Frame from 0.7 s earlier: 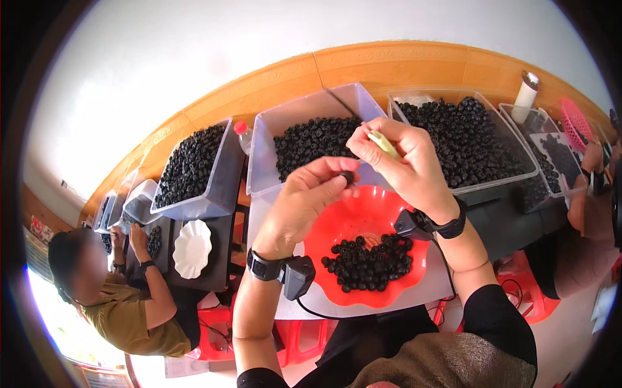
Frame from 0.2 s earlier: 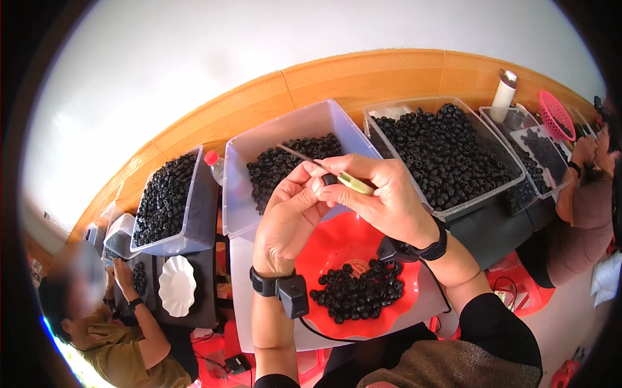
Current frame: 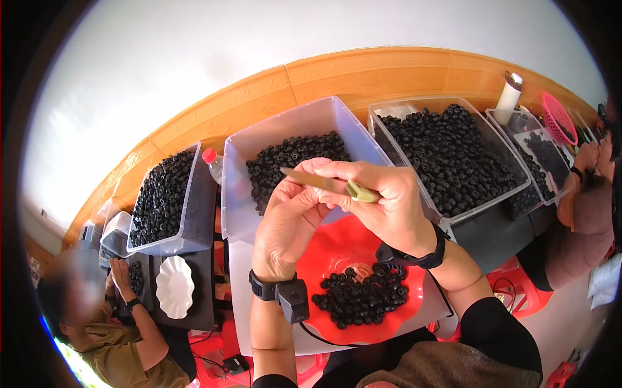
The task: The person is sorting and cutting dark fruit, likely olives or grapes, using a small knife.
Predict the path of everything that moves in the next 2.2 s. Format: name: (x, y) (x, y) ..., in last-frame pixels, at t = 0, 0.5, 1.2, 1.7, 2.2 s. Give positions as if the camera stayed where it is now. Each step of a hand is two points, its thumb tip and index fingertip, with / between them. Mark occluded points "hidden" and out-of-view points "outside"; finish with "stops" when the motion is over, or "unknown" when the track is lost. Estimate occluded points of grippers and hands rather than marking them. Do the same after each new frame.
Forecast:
small knife with pale green handle: (336, 186) (338, 178) (339, 172) (322, 183) (321, 182)
black olive: (330, 183) (321, 177) (323, 178) (303, 169) (301, 170)
left hand: (315, 180)/(323, 163) (306, 172)/(316, 157) (311, 180)/(325, 170) (292, 180)/(300, 164) (291, 179)/(296, 167)
right hand: (329, 197)/(321, 166) (331, 187)/(324, 164) (334, 188)/(327, 165) (329, 198)/(339, 178) (330, 198)/(339, 178)

